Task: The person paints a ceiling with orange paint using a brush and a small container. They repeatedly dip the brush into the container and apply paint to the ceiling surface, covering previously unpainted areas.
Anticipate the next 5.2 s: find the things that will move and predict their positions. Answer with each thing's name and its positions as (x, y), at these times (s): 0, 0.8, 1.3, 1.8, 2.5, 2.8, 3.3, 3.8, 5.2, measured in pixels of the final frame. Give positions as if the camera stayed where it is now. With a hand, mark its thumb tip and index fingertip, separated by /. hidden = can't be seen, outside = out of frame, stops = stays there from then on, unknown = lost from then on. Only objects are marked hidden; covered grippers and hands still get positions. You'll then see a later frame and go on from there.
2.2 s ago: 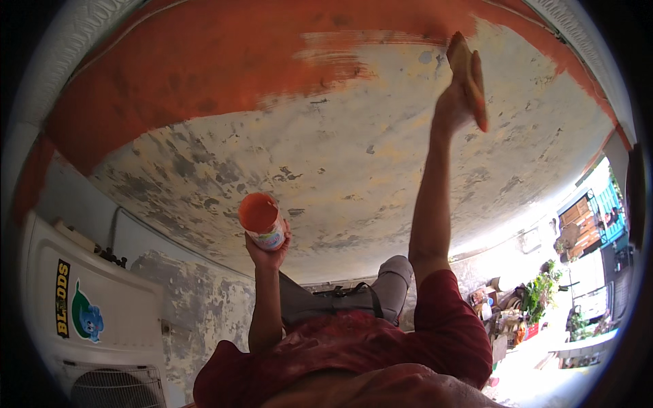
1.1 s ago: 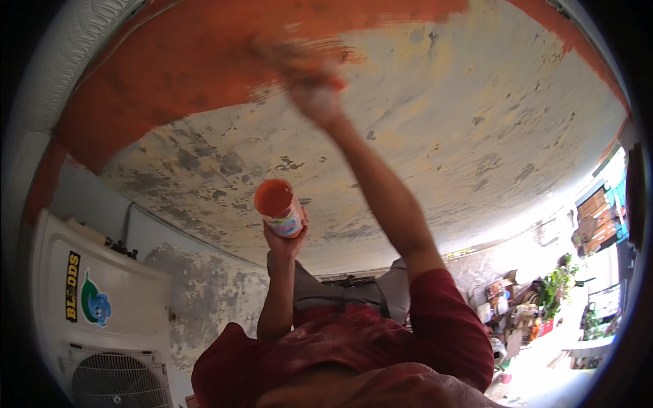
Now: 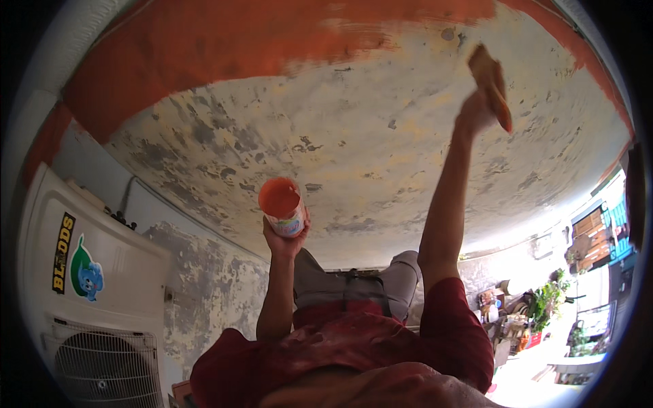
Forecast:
small plastic container of orange paint: (284, 207) (347, 220) (351, 222) (357, 215) (364, 208) (374, 185) (364, 157) (331, 166) (296, 189)
wide paintbrush with wooden handle: (490, 82) (367, 191) (370, 194) (378, 216) (411, 180) (429, 153) (440, 53) (524, 85) (356, 20)
left hand: (266, 209)/(289, 196) (323, 209)/(347, 199) (328, 209)/(349, 198) (332, 209)/(359, 202) (341, 200)/(365, 195) (352, 183)/(377, 176) (347, 157)/(373, 152) (319, 168)/(342, 161) (277, 192)/(298, 182)
right hand: (481, 71)/(486, 59) (352, 201)/(346, 187) (356, 201)/(353, 194) (370, 214)/(353, 200) (409, 175)/(404, 164) (445, 148)/(430, 136) (442, 49)/(440, 35) (517, 73)/(523, 66) (346, 30)/(345, 14)

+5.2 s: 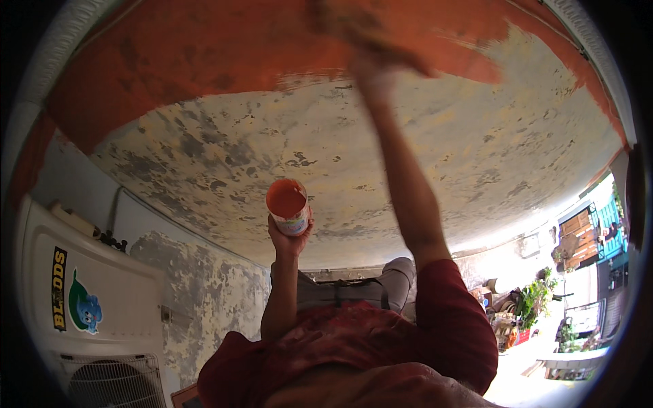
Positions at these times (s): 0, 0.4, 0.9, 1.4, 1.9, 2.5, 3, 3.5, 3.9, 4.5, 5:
small plastic container of orange paint: (289, 207) (296, 200) (293, 202) (298, 201) (292, 210) (237, 236) (242, 230) (240, 234) (254, 222) (263, 216) (253, 228)
wide paintbrush with wooden handle: (362, 39) (492, 68) (478, 66) (447, 71) (528, 121) (309, 113) (417, 100) (458, 99) (403, 105) (527, 137) (211, 135)
left hand: (269, 211)/(290, 199) (277, 204)/(298, 193) (278, 205)/(298, 195) (282, 203)/(306, 193) (278, 210)/(301, 200) (228, 240)/(245, 224) (231, 235)/(250, 220) (230, 237)/(247, 223) (251, 215)/(273, 203) (250, 220)/(271, 208) (241, 233)/(260, 219)
right hand: (351, 50)/(351, 31) (491, 69)/(493, 58) (470, 67)/(474, 54) (448, 63)/(453, 46) (528, 113)/(531, 106) (299, 111)/(292, 91) (421, 97)/(428, 90) (459, 99)/(460, 85) (421, 106)/(424, 95) (525, 124)/(532, 120) (209, 130)/(197, 113)

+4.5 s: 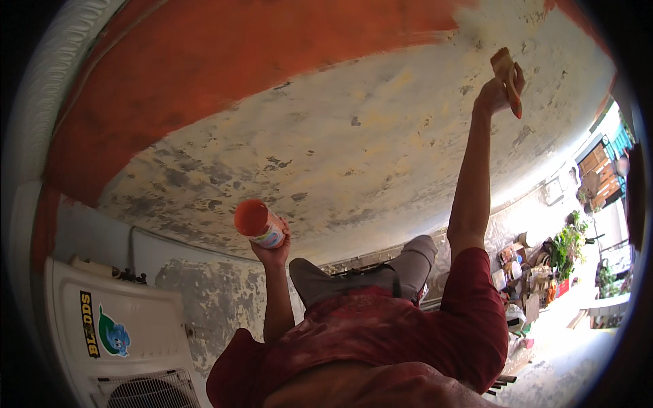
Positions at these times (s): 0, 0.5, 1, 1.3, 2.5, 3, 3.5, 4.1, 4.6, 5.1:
small plastic container of orange paint: (259, 223) (253, 237) (247, 236) (255, 234) (264, 222) (261, 230) (256, 232) (254, 243) (233, 260) (248, 243)
wide paintbrush with wooden handle: (506, 78) (181, 167) (495, 39) (327, 35) (282, 129) (510, 68) (259, 80) (377, 84) (349, 94) (275, 133)
left hand: (248, 230)/(266, 214) (243, 244)/(258, 227) (238, 244)/(251, 227) (244, 241)/(258, 224) (257, 225)/(273, 210) (254, 234)/(269, 219) (250, 238)/(264, 221) (242, 251)/(255, 233) (227, 266)/(235, 248) (241, 248)/(251, 232)
right hand: (499, 63)/(506, 58) (179, 163)/(164, 152) (492, 27)/(497, 22) (314, 27)/(317, 10) (280, 117)/(269, 100) (500, 50)/(505, 44) (252, 77)/(238, 60) (373, 70)/(378, 60) (339, 91)/(342, 76) (275, 124)/(270, 108)

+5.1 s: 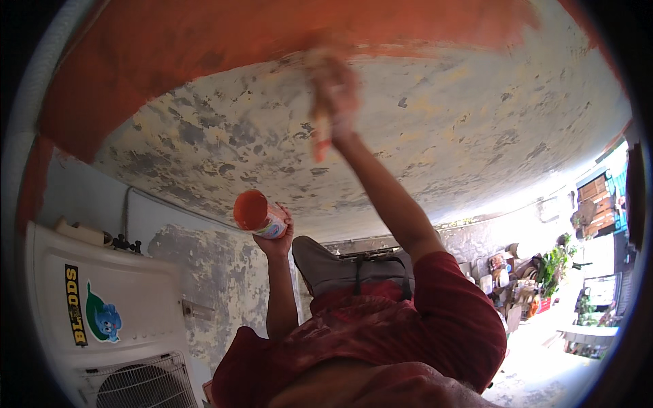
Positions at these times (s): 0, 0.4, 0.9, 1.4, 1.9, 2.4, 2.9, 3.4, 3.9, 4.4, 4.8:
small plastic container of orange paint: (260, 214) (266, 214) (280, 201) (297, 205) (348, 209) (348, 214) (354, 209) (359, 203) (354, 201) (351, 194) (337, 189)
wide paintbrush with wooden handle: (322, 97) (475, 71) (377, 82) (327, 126) (360, 183) (350, 194) (375, 187) (381, 194) (384, 180) (395, 168) (377, 159)
left hand: (252, 220)/(265, 202) (259, 219)/(274, 202) (267, 207)/(288, 190) (277, 214)/(295, 194) (319, 206)/(342, 191) (323, 208)/(339, 191) (325, 207)/(351, 193) (332, 202)/(357, 190) (328, 197)/(351, 182) (326, 196)/(348, 181) (314, 193)/(336, 178)
right hand: (323, 87)/(323, 68) (474, 69)/(477, 58) (375, 79)/(379, 61) (315, 126)/(315, 112) (345, 196)/(342, 182) (336, 209)/(331, 206) (359, 204)/(350, 193) (362, 199)/(355, 191) (363, 179)/(373, 172) (396, 158)/(398, 154) (389, 147)/(383, 145)

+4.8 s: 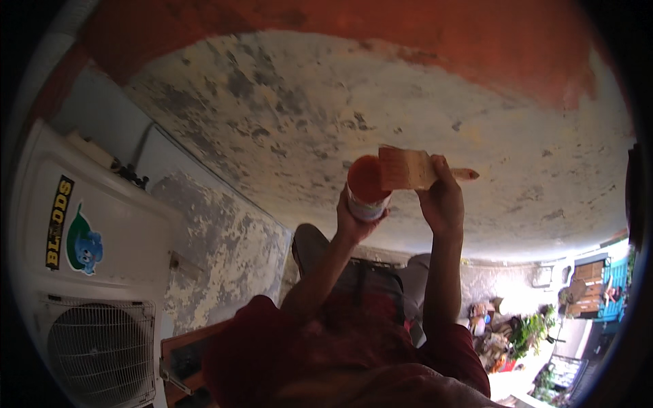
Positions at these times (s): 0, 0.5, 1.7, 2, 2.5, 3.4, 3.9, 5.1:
small plastic container of orange paint: (368, 188) (319, 158) (264, 149) (260, 150) (254, 155) (249, 156) (252, 163) (240, 172)
wide paintbrush with wooden handle: (423, 170) (388, 121) (473, 136) (277, 79) (454, 114) (519, 142) (249, 88) (357, 54)
left hand: (345, 184)/(370, 177) (298, 159)/(325, 148) (253, 152)/(273, 141) (249, 153)/(268, 143) (245, 157)/(265, 146) (244, 161)/(262, 148) (240, 167)/(259, 154) (231, 177)/(249, 164)
right hand: (439, 163)/(433, 159) (405, 124)/(394, 112) (466, 113)/(482, 120) (282, 75)/(286, 57) (456, 109)/(460, 97) (520, 126)/(529, 124) (254, 87)/(243, 63) (325, 62)/(330, 52)

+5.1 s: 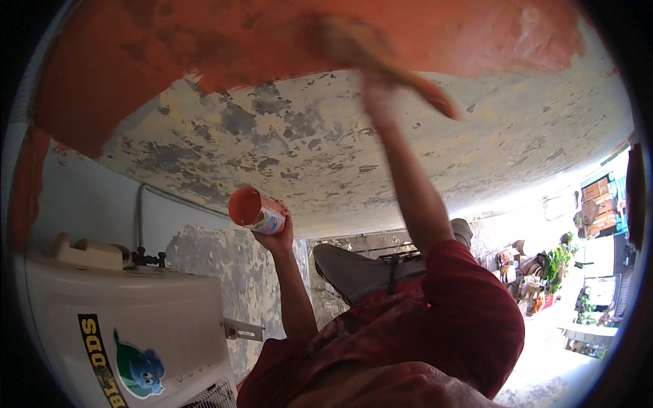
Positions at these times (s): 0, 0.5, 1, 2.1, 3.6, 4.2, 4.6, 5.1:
small plastic container of orange paint: (256, 211) (265, 205) (265, 207) (249, 227) (297, 198) (327, 190) (328, 191) (316, 204)
wide paintbrush with wooden handle: (372, 59) (268, 113) (503, 108) (262, 121) (550, 122) (522, 100) (505, 105) (548, 117)
left hand: (248, 219)/(262, 199) (256, 212)/(271, 193) (256, 216)/(271, 197) (241, 234)/(251, 215) (290, 204)/(306, 185) (323, 195)/(337, 179) (325, 196)/(339, 179) (313, 210)/(326, 190)
right hand: (340, 75)/(338, 61) (269, 94)/(258, 67) (489, 77)/(492, 68) (260, 111)/(263, 93) (551, 106)/(553, 102) (513, 95)/(515, 83) (504, 91)/(510, 85) (547, 105)/(548, 99)

